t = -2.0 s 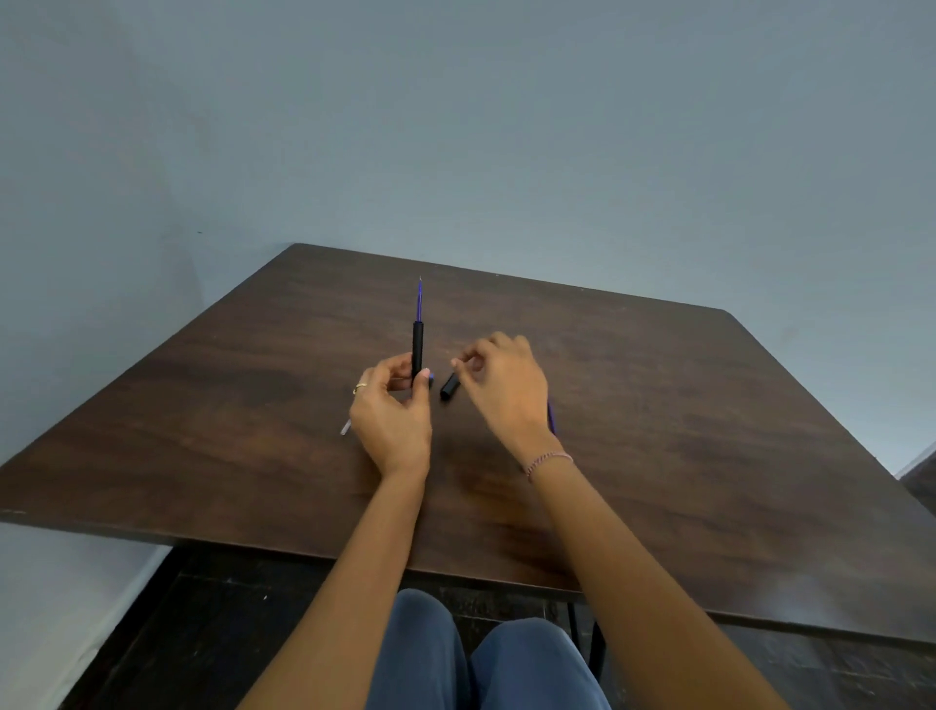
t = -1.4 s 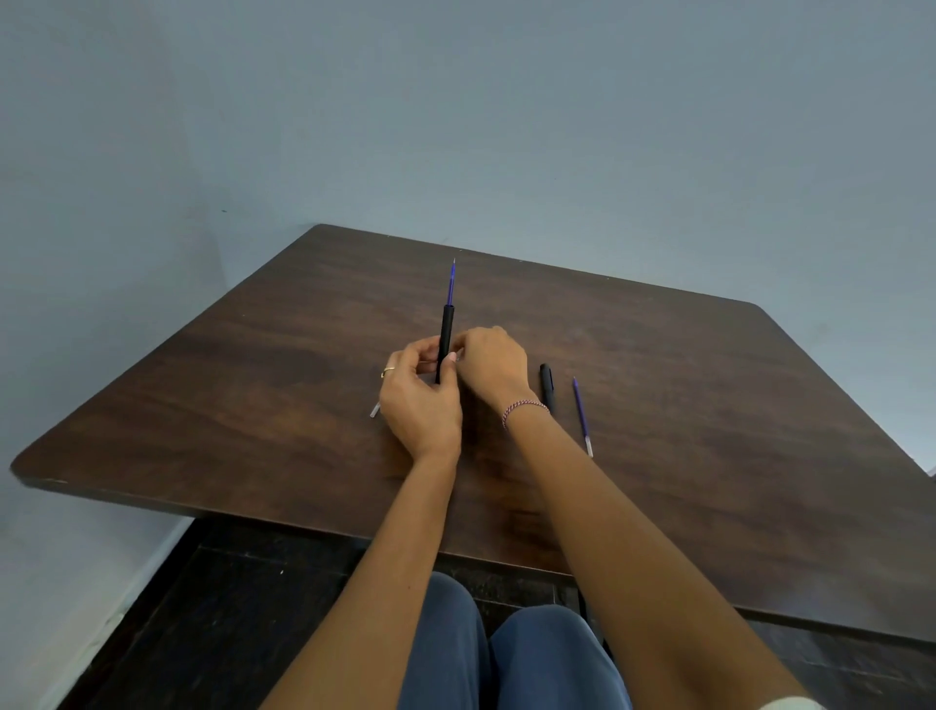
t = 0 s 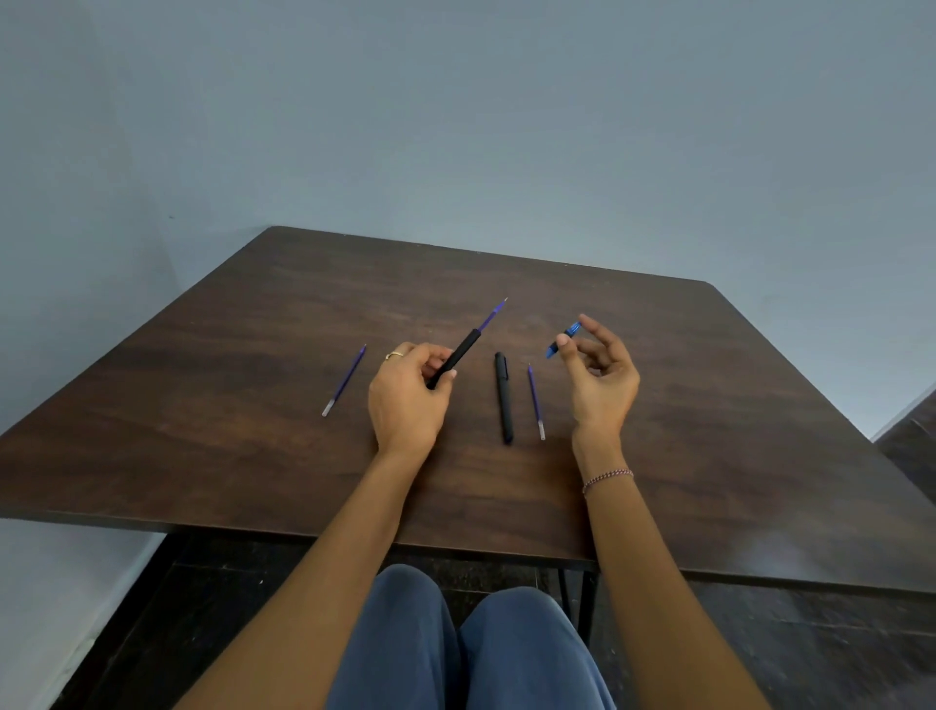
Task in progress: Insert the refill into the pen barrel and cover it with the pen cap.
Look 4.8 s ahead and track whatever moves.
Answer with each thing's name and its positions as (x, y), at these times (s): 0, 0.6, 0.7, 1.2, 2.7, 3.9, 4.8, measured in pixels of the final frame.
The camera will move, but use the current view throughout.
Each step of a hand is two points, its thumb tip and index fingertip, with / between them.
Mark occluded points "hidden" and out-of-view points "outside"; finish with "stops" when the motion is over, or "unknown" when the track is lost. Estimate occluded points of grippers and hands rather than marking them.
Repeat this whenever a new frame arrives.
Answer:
black pen barrel with refill: (456, 356) (471, 371) (472, 371) (473, 372) stops
black and blue pen tip section: (563, 340) (574, 334) (573, 334) (564, 335) (529, 345) stops
left hand: (451, 373)/(449, 359) (462, 384)/(465, 366) (463, 385)/(465, 366) (466, 385)/(468, 366) (465, 379)/(471, 355) (473, 387)/(478, 361) (475, 386)/(481, 362)
right hand: (561, 337)/(585, 318) (578, 334)/(599, 324) (580, 334)/(601, 325) (567, 333)/(588, 324) (531, 346)/(546, 330) (535, 352)/(544, 316) (530, 348)/(540, 323)

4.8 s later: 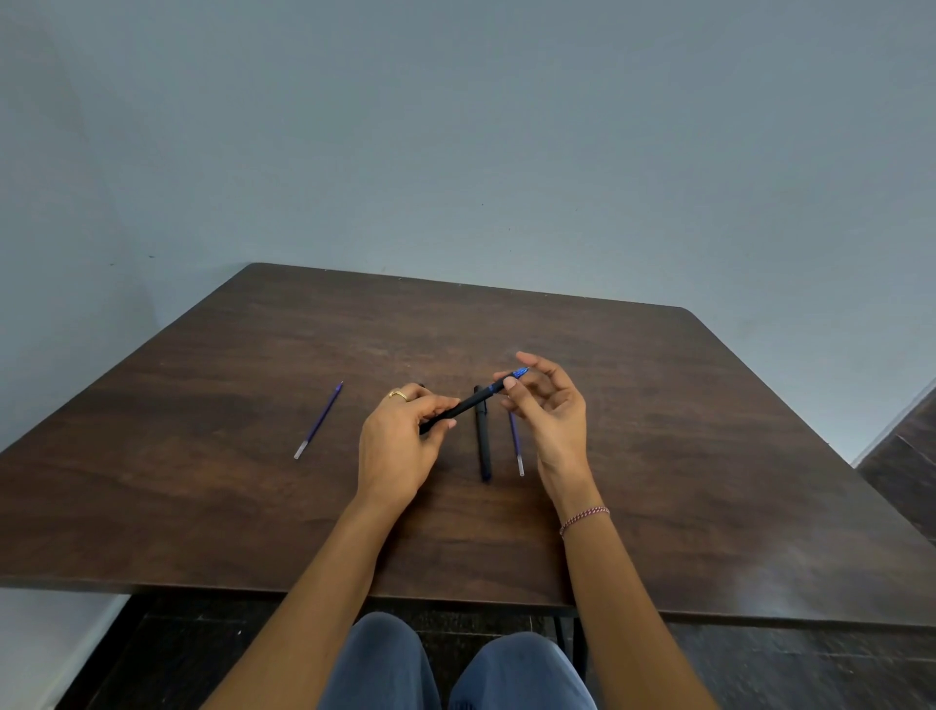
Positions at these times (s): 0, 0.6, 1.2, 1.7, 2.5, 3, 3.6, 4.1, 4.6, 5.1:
black pen barrel with refill: (456, 408) (458, 409) (458, 410) (459, 409) (458, 410) (459, 411) (460, 413) (463, 415) (408, 381) (392, 376)
black and blue pen tip section: (507, 381) (511, 383) (509, 383) (510, 380) (508, 382) (509, 384) (514, 389) (519, 395) (424, 327) (392, 326)
left hand: (452, 422)/(458, 397) (453, 425)/(458, 399) (453, 424)/(457, 400) (453, 425)/(457, 399) (454, 425)/(458, 402) (454, 427)/(457, 403) (455, 428)/(461, 406) (458, 426)/(464, 406) (412, 397)/(404, 377) (401, 396)/(387, 381)
right hand: (505, 382)/(514, 357) (494, 390)/(507, 359) (498, 395)/(509, 361) (502, 396)/(513, 358) (512, 378)/(509, 373) (507, 389)/(512, 362) (500, 385)/(510, 387) (504, 384)/(519, 394) (519, 368)/(513, 376) (407, 381)/(403, 371)

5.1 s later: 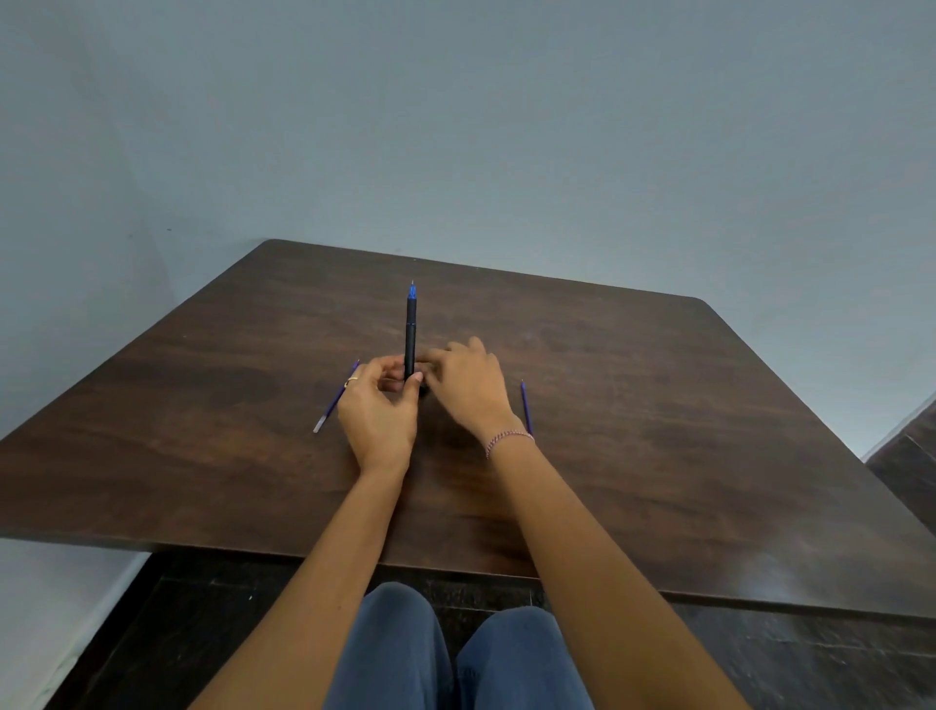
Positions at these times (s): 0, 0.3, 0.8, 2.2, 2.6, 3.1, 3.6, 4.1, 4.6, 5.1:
black pen barrel with refill: (409, 356) (411, 354) (420, 358) (466, 386) (480, 394) (512, 388) (514, 396) (517, 413) (522, 408) (594, 431)
black and blue pen tip section: (411, 306) (415, 305) (436, 306) (511, 363) hidden hidden hidden hidden hidden hidden
black pen cap with blue clip: (450, 360) (458, 354) (472, 342) (541, 346) (534, 342) (563, 341) (557, 347) (549, 357) (555, 362) (599, 383)
left hand: (418, 376)/(405, 360) (419, 376)/(405, 358) (427, 375)/(416, 356) (460, 398)/(463, 375) (481, 409)/(482, 387) (496, 419)/(499, 389) (498, 429)/(499, 399) (503, 451)/(504, 428) (509, 442)/(505, 422) (599, 475)/(565, 391)
right hand: (423, 361)/(419, 351) (420, 369)/(426, 368) (468, 360)/(471, 353) (537, 353)/(560, 331) (511, 364)/(546, 321) (533, 360)/(578, 323) (525, 362)/(566, 328) (521, 378)/(556, 339) (542, 363)/(562, 345) (632, 360)/(599, 368)

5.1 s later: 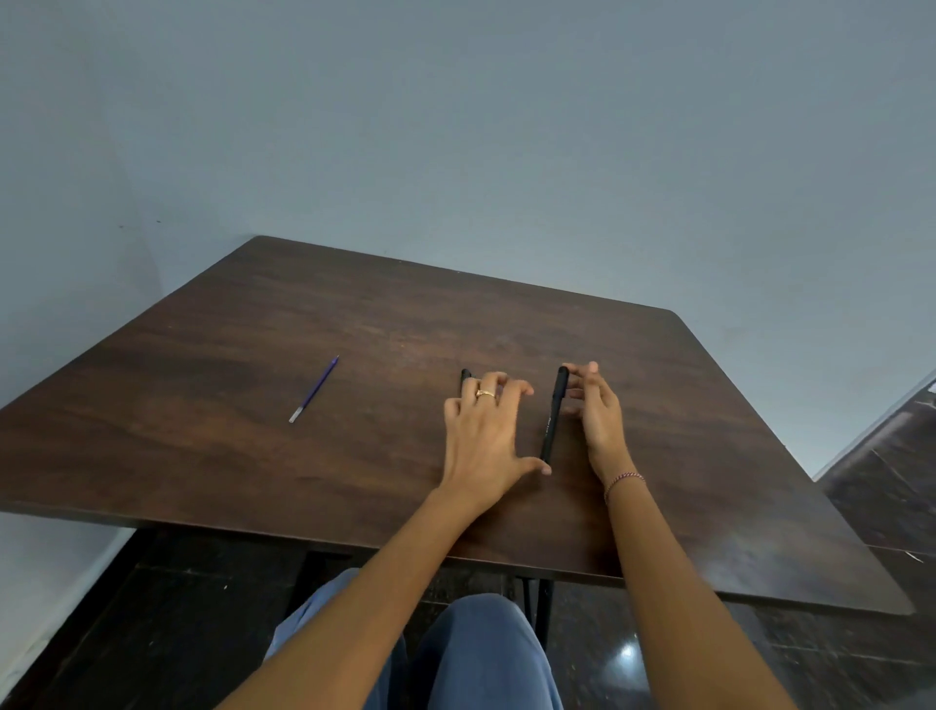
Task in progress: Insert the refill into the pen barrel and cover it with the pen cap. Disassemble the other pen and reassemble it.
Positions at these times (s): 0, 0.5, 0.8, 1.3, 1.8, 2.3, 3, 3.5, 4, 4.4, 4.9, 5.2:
black pen barrel with refill: (551, 429) (580, 437) stops
black pen with blue tip: (464, 381) (464, 381) (464, 381) (464, 381) (464, 381) (464, 381) (461, 411) (449, 377) (436, 401) (425, 379) (420, 369) (416, 369)
black pen cap with blue clip: (465, 376) (465, 376) (465, 376) (465, 376) (465, 376) (465, 376) (464, 384) (463, 344) (438, 356) (415, 344) (411, 340) (408, 336)
left hand: (555, 470)/(528, 391) (597, 470)/(552, 392) (595, 462)/(552, 429) (592, 457)/(564, 432) (558, 421)/(534, 385) (493, 443)/(461, 356) (475, 453)/(460, 365) (468, 411)/(420, 341) (441, 355)/(444, 362) (414, 344)/(423, 345) (413, 344)/(436, 344) (413, 337)/(432, 338)
right hand: (593, 365)/(564, 371) (597, 370)/(576, 385) (591, 369)/(577, 386) (592, 369)/(577, 381) (603, 366)/(588, 373) (507, 345)/(502, 337) (477, 372)/(467, 355) (458, 353)/(478, 327) (436, 370)/(450, 344) (431, 376)/(425, 370) (424, 373)/(408, 377) (422, 376)/(408, 381)

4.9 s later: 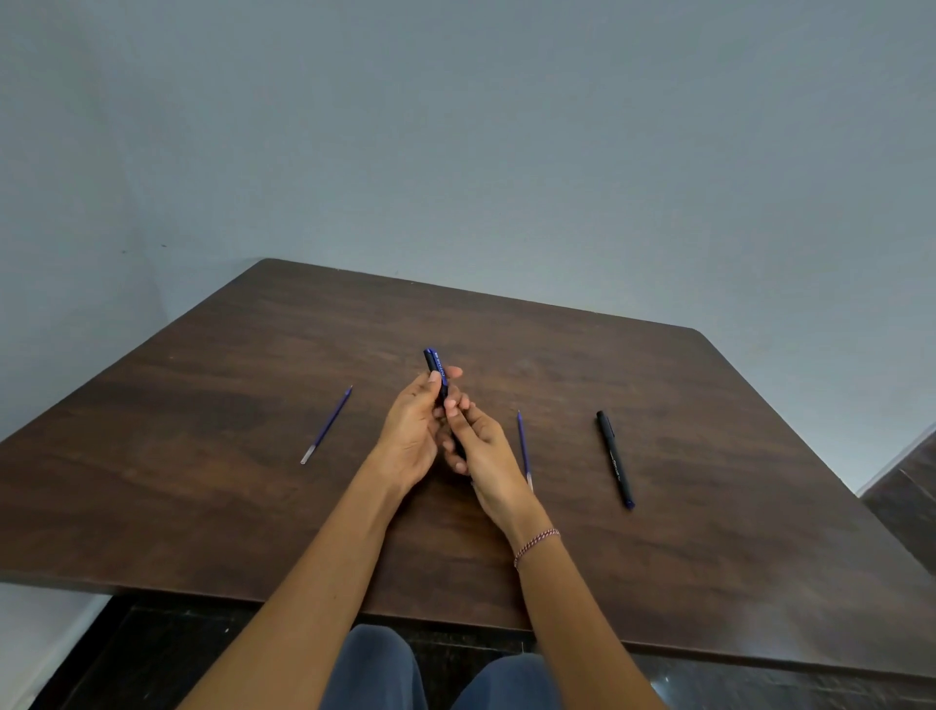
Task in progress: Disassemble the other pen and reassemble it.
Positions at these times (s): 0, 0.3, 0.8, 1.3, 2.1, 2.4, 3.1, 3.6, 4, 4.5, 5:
black pen with blue tip: (452, 407) (448, 408) (454, 399) (451, 398) (470, 393) (473, 389) (455, 411) (452, 414) (450, 416) (446, 427) (452, 420)
black pen cap with blue clip: (436, 370) (433, 366) (433, 358) (425, 355) (441, 388) (443, 401) hidden hidden hidden hidden hidden
left hand: (436, 374)/(461, 374) (436, 367)/(457, 368) (430, 364)/(438, 364) (439, 373)/(428, 369) (441, 401)/(426, 404) (444, 403)/(426, 410) (441, 375)/(464, 364) (446, 373)/(462, 364) (447, 376)/(455, 369) (455, 383)/(449, 372) (448, 381)/(470, 358)
right hand: (448, 406)/(430, 411) (446, 410)/(432, 415) (450, 404)/(446, 405) (446, 407)/(450, 410) (468, 399)/(469, 403) (471, 396)/(472, 397) (456, 399)/(437, 402) (449, 406)/(430, 410) (446, 406)/(430, 412) (432, 419)/(438, 425) (433, 415)/(444, 417)

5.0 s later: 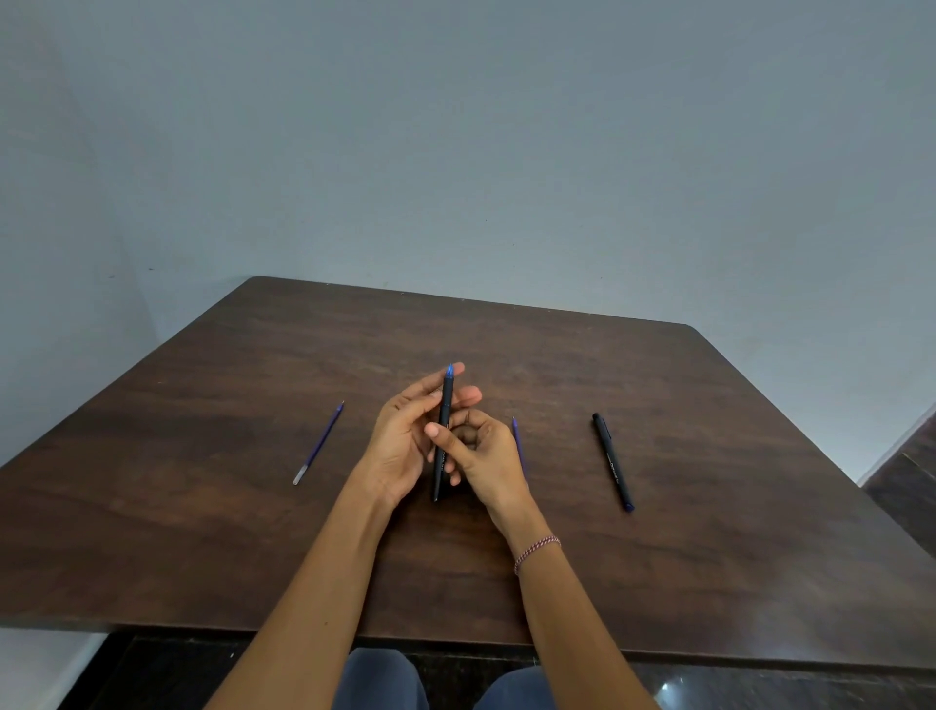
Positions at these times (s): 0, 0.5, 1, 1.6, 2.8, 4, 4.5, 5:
right hand: (425, 427)/(436, 429) (423, 428)/(437, 431) (423, 428)/(439, 429) (423, 427)/(439, 429) (424, 428)/(439, 430) (425, 428)/(439, 428) (424, 428)/(437, 427) (422, 429)/(434, 405)

